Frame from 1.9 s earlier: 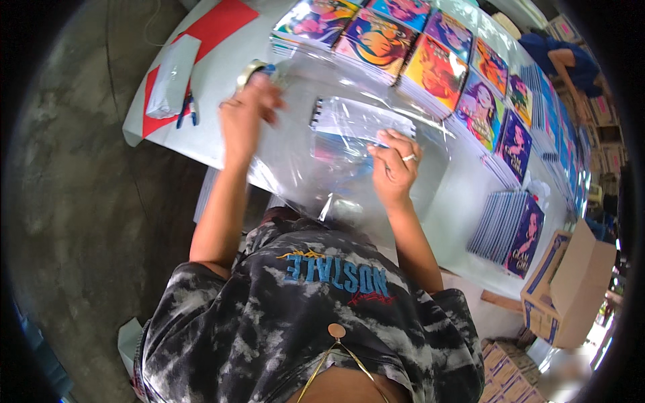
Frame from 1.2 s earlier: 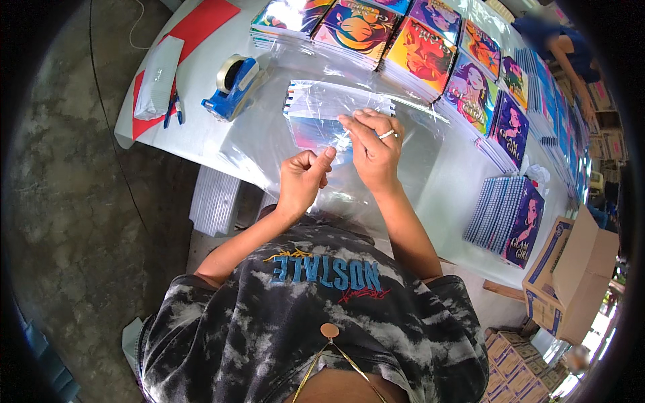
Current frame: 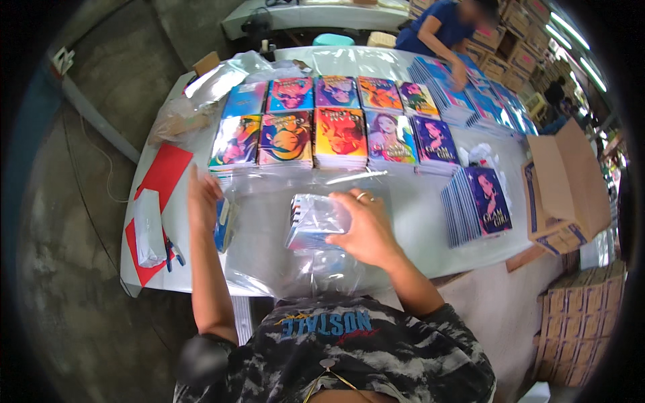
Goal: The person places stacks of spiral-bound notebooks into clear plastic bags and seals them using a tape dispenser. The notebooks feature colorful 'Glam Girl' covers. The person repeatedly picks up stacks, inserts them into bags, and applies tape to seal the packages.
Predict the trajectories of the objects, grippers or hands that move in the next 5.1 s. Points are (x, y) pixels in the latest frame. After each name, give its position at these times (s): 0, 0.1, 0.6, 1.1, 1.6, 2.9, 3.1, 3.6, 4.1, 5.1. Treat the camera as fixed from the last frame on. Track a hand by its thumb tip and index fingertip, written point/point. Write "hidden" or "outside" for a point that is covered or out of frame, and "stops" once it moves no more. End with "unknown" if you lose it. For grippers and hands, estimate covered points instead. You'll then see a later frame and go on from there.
plastic-wrapped bundle of notebooks: (321, 222) (344, 221) (519, 192) (493, 197) stops
dark purple Glam Girl notebook: (435, 139) (435, 139) (435, 139) (435, 139) (435, 139) (435, 139) (435, 139) (435, 141) (323, 198) hidden
purple and rainbow Glam Girl notebook: (236, 140) (236, 140) (236, 140) (236, 140) (236, 140) (236, 140) (236, 140) (234, 141) (225, 271) hidden
golden-faced Glam Girl notebook: (286, 137) (286, 137) (286, 137) (286, 137) (286, 137) (286, 137) (286, 137) (286, 137) (286, 137) (312, 225)
left hand: (203, 175)/(209, 162) (207, 136)/(227, 122) (488, 164)/(517, 153) (468, 153)/(468, 156) (502, 108)/(496, 112) (258, 237)/(239, 222) (247, 176)/(236, 160) (242, 141)/(232, 136) (223, 212)/(229, 205) (325, 255)/(323, 234)
right hand: (332, 240)/(335, 198) (356, 245)/(366, 199) (523, 231)/(547, 218) (521, 232)/(520, 224) (513, 250)/(516, 247) (381, 262)/(398, 243) (403, 221)/(415, 204) (420, 149)/(434, 140) (346, 215)/(344, 212) (344, 148)/(371, 134)

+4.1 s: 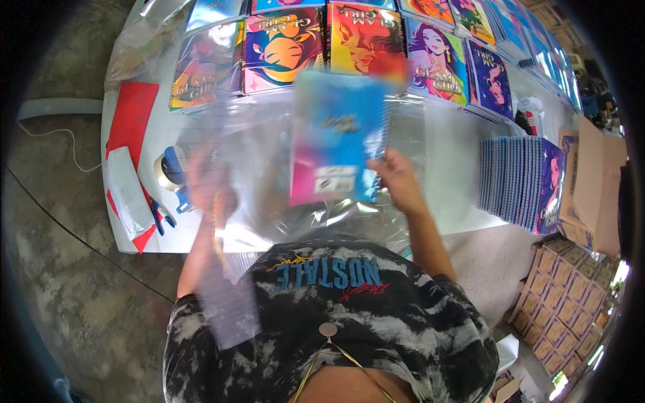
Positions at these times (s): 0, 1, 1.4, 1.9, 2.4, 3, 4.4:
golden-faced Glam Girl notebook: (284, 50) (322, 173) (323, 178) (323, 178) hidden hidden hidden
red-orange Glam Girl notebook: (366, 42) (366, 42) (369, 53) (356, 26) (289, 181) hidden hidden
green and lilac Glam Girl notebook: (436, 62) (436, 62) (451, 72) (486, 61) (318, 171) (323, 176) hidden
blue-backed Glam Girl notebook: (217, 10) (217, 10) (217, 10) (217, 10) (217, 10) (223, 3) (305, 159)
lavender Glam Girl notebook: outside outside outside outside outside outside (373, 125)
left hand: (204, 160)/(209, 148) (339, 210)/(337, 183) (411, 68)/(380, 35) (323, 12)/outside (257, 165)/(274, 151) (205, 5)/(176, 9) outside
right hand: (369, 163)/(365, 155) (367, 60)/(406, 45) (415, 98)/(435, 78) (501, 111)/(506, 97) (357, 176)/(339, 173) (351, 6)/outside (394, 148)/(390, 138)

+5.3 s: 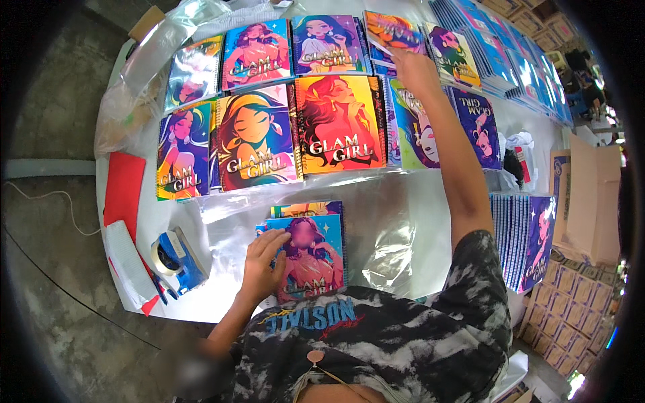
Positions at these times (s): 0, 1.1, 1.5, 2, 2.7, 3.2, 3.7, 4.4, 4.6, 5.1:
stack of assorted spiral notebooks: hidden hidden (298, 261) (289, 316) (297, 303) (306, 257) (305, 266) stops
clear plastic wrapping sheet: (310, 242) (310, 242) (310, 242) (310, 242) (310, 242) (310, 242) (310, 242) (315, 253) (317, 256) (308, 260)
orange Glam Girl notebook: (395, 35) (301, 305) hidden hidden hidden hidden hidden hidden hidden hidden
yellow Glam Girl notebook: (453, 55) (323, 218) (293, 254) hidden hidden hidden hidden hidden hidden hidden
left hand: (282, 254)/(283, 233) (289, 249)/(239, 233) (281, 260)/(257, 242) (258, 327)/(235, 268) (288, 307)/(267, 269) (294, 274)/(283, 260) (247, 252)/(233, 245) (238, 262)/(238, 248) (240, 271)/(241, 274) (290, 273)/(288, 275)
right hand: (390, 67)/(384, 54) (395, 247)/(380, 240) (331, 241)/(335, 229) (321, 326)/(334, 271) (311, 311)/(333, 264) (321, 276)/(340, 264) (383, 245)/(390, 244) (396, 249)/(398, 243) (401, 249)/(398, 245) (336, 255)/(336, 259)

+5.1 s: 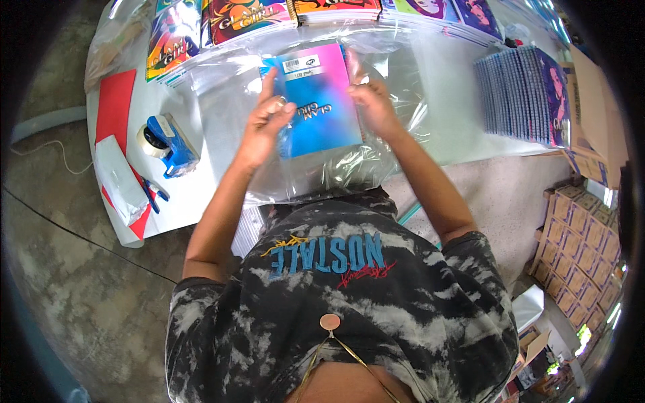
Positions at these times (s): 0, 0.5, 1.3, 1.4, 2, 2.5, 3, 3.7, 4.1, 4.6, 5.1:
stack of assorted spiral notebooks: (313, 101) (313, 101) (313, 101) (313, 101) (313, 101) (313, 101) (313, 101) (313, 101) (314, 101) (292, 118) (293, 116)
clear plastic wrapping sheet: (315, 116) (316, 112) (316, 112) (311, 114) (313, 117) (314, 121) (320, 116) (320, 112) (315, 104) (295, 106) (293, 105)
left hand: (295, 111)/(293, 118) (256, 69)/(238, 44) (270, 64)/(261, 49) (291, 101)/(280, 75) (344, 167)/(334, 130) (344, 212)/(351, 212) (171, 153)/(182, 151) (303, 87)/(290, 94) (274, 86)/(264, 85) (251, 110)/(234, 86) (249, 127)/(215, 103)
right hand: (347, 92)/(348, 100) (305, 115)/(314, 115) (305, 114)/(313, 114) (307, 115)/(314, 116) (317, 117)/(320, 119) (332, 122)/(324, 123) (323, 113)/(302, 71) (319, 115)/(297, 68) (323, 80)/(343, 49) (312, 92)/(339, 35) (313, 75)/(342, 34)

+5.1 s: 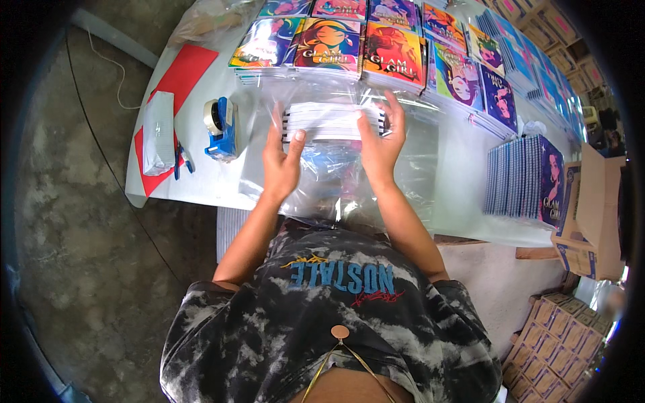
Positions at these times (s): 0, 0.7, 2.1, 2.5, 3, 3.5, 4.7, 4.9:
stack of assorted spiral notebooks: (333, 131) (337, 133) (330, 136) (329, 130) (331, 131) (320, 128) (320, 121) (324, 123)
clear plastic wrapping sheet: (333, 131) (336, 132) (336, 136) (334, 131) (335, 131) (325, 128) (323, 120) (325, 122)
left hand: (297, 129)/(278, 103) (331, 90)/(325, 63) (209, 170)/(214, 173) (334, 144)/(332, 167) (365, 182)/(370, 194) (305, 115)/(290, 102) (329, 135)/(325, 111) (316, 125)/(306, 93)
right hand: (355, 115)/(386, 93) (334, 146)/(328, 126) (348, 144)/(346, 153) (349, 143)/(346, 143) (314, 141)/(311, 99) (344, 134)/(353, 100) (333, 146)/(342, 114) (318, 150)/(319, 120)

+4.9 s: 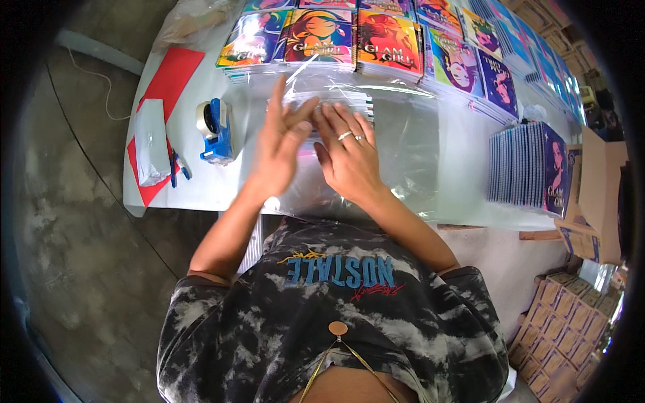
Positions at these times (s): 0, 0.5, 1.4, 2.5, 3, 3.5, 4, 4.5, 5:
stack of assorted spiral notebooks: (324, 121) (333, 118) (310, 124) (306, 112) (490, 179) (586, 208) (568, 180) stops
clear plastic wrapping sheet: (324, 117) (333, 118) (310, 124) (306, 112) (490, 179) (586, 208) (568, 180) stops
dark purple Glam Girl notebook: (499, 85) (499, 85) (499, 85) (499, 85) (499, 85) (499, 85) (499, 85) (499, 76) (484, 176)
left hand: (316, 122)/(302, 88) (322, 101)/(330, 90) (205, 138)/(215, 141) (285, 154)/(273, 136) (441, 141)/(474, 156) (541, 142)/(561, 151) (548, 103)/(544, 114) (493, 93)/(485, 83) (511, 113)/(502, 110)
right hand: (318, 146)/(318, 114) (336, 130)/(334, 106) (343, 128)/(338, 131) (314, 122)/(315, 99) (482, 242)/(520, 195) (547, 217)/(570, 206) (569, 220)/(569, 209) (504, 212)/(523, 210) (487, 211)/(484, 192)

